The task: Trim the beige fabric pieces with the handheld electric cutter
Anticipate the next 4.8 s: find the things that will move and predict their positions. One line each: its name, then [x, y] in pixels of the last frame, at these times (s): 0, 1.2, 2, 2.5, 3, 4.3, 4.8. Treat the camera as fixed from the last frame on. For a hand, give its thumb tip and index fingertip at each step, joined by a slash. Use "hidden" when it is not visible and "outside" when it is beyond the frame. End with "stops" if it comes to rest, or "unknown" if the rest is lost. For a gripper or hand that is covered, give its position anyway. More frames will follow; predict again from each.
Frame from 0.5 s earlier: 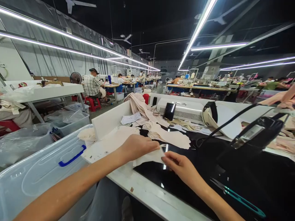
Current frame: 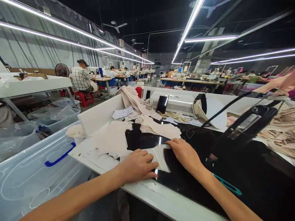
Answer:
black handheld electric cutter: [242, 130] hidden [232, 146] [218, 144] stops
left hand: [158, 178]/[155, 165] [155, 170]/[158, 163] [165, 176]/[163, 179] [168, 176]/[167, 180] [170, 175]/[167, 176] [167, 180]/[167, 178] [167, 180]/[167, 178]

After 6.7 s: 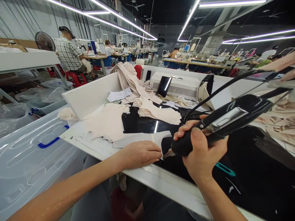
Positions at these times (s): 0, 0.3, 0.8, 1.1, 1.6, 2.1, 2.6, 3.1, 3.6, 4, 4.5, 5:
small beige fabric piece: [153, 138] [153, 138] [155, 137] [157, 145] [152, 162] [148, 164] [148, 163] [149, 164] [149, 163] [152, 160] [155, 162] [156, 164]
black handheld electric cutter: [219, 124] [219, 123] [216, 125] [225, 130] [224, 115] [215, 113] [220, 112] [220, 113] [220, 116] [226, 116] [227, 111] [214, 110]
left hand: [160, 160]/[163, 158] [161, 160]/[163, 158] [159, 158]/[164, 153] [156, 164]/[159, 161] [166, 153]/[167, 152] [165, 151]/[168, 147] [165, 151]/[168, 147] [166, 151]/[168, 147] [167, 150]/[168, 147] [161, 150]/[161, 151] [162, 151]/[162, 151] [163, 151]/[163, 152]
right hand: [189, 124]/[202, 121] [189, 123]/[202, 121] [187, 125]/[199, 121] [193, 132]/[203, 125] [202, 111]/[211, 115] [190, 113]/[202, 113] [193, 111]/[206, 113] [195, 112]/[205, 115] [193, 116]/[206, 118] [197, 115]/[208, 119] [200, 111]/[213, 112] [190, 111]/[203, 110]

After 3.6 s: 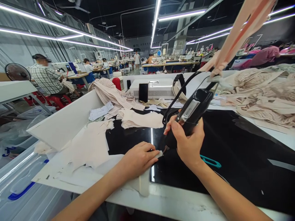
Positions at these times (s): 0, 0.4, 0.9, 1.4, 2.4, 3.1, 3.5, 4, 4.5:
small beige fabric piece: [144, 179] [146, 174] [150, 176] [151, 177] [151, 177] [151, 176] [150, 176] [151, 165] [150, 160]
black handheld electric cutter: [189, 115] [192, 115] [191, 111] [181, 112] [190, 116] [195, 116] [194, 116] [204, 121] [203, 129]
left hand: [158, 158]/[160, 153] [152, 160]/[153, 161] [153, 161]/[155, 160] [155, 160]/[156, 161] [154, 160]/[156, 159] [153, 159]/[156, 160] [152, 159]/[155, 158] [139, 166]/[148, 172] [141, 157]/[148, 161]
right hand: [167, 120]/[179, 119] [169, 120]/[181, 120] [170, 116]/[183, 113] [162, 117]/[175, 113] [168, 120]/[181, 115] [172, 119]/[187, 115] [171, 119]/[186, 115] [176, 126]/[192, 121] [174, 133]/[187, 127]

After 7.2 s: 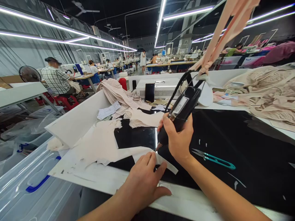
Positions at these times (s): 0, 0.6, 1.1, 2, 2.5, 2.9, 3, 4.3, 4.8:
small beige fabric piece: [147, 153] [147, 152] [147, 152] [154, 158] [154, 158] [147, 157] [146, 156] [154, 158] [156, 160]
black handheld electric cutter: [180, 112] [182, 112] [179, 114] [210, 126] [204, 127] [207, 127] [206, 127] [208, 129] [199, 120]
left hand: [173, 198]/[165, 162] [174, 199]/[166, 163] [172, 192]/[165, 161] [148, 163]/[149, 163] [146, 164]/[146, 165] [165, 173]/[165, 182] [165, 173]/[165, 181] [161, 175]/[163, 169] [163, 175]/[165, 170]
right hand: [160, 116]/[172, 116] [161, 116]/[171, 117] [161, 118]/[171, 118] [184, 131]/[191, 126] [179, 132]/[188, 128] [179, 133]/[188, 128] [179, 133]/[188, 128] [180, 134]/[191, 126] [175, 125]/[188, 118]

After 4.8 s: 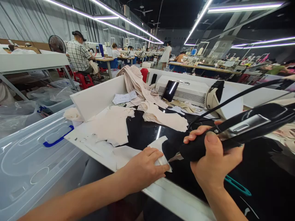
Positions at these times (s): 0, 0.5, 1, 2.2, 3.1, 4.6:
small beige fabric piece: [160, 157] [162, 156] [163, 160] [159, 171] [159, 173] [154, 178]
black handheld electric cutter: [235, 131] [236, 129] [228, 129] [220, 137] [209, 128] [218, 134]
left hand: [164, 172]/[167, 168] [166, 174]/[169, 168] [169, 186]/[171, 172] [157, 172]/[161, 165] [159, 174]/[162, 165] [152, 170]/[158, 162]
right hand: [202, 129]/[218, 126] [199, 126]/[216, 123] [193, 126]/[210, 124] [197, 133]/[204, 133] [185, 125]/[198, 128] [192, 131]/[202, 131]

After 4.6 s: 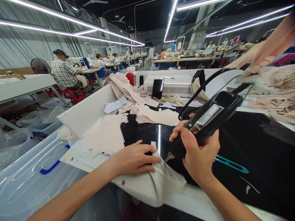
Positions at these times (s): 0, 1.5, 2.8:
small beige fabric piece: [159, 180] [164, 179] [163, 192]
black handheld electric cutter: [205, 122] [190, 112] [228, 109]
teal thread snips: [228, 163] [228, 163] [210, 152]
left hand: [156, 172]/[160, 162] [157, 169]/[161, 161] [154, 181]/[147, 178]
right hand: [178, 126]/[189, 123] [169, 116]/[180, 116] [208, 150]/[204, 150]

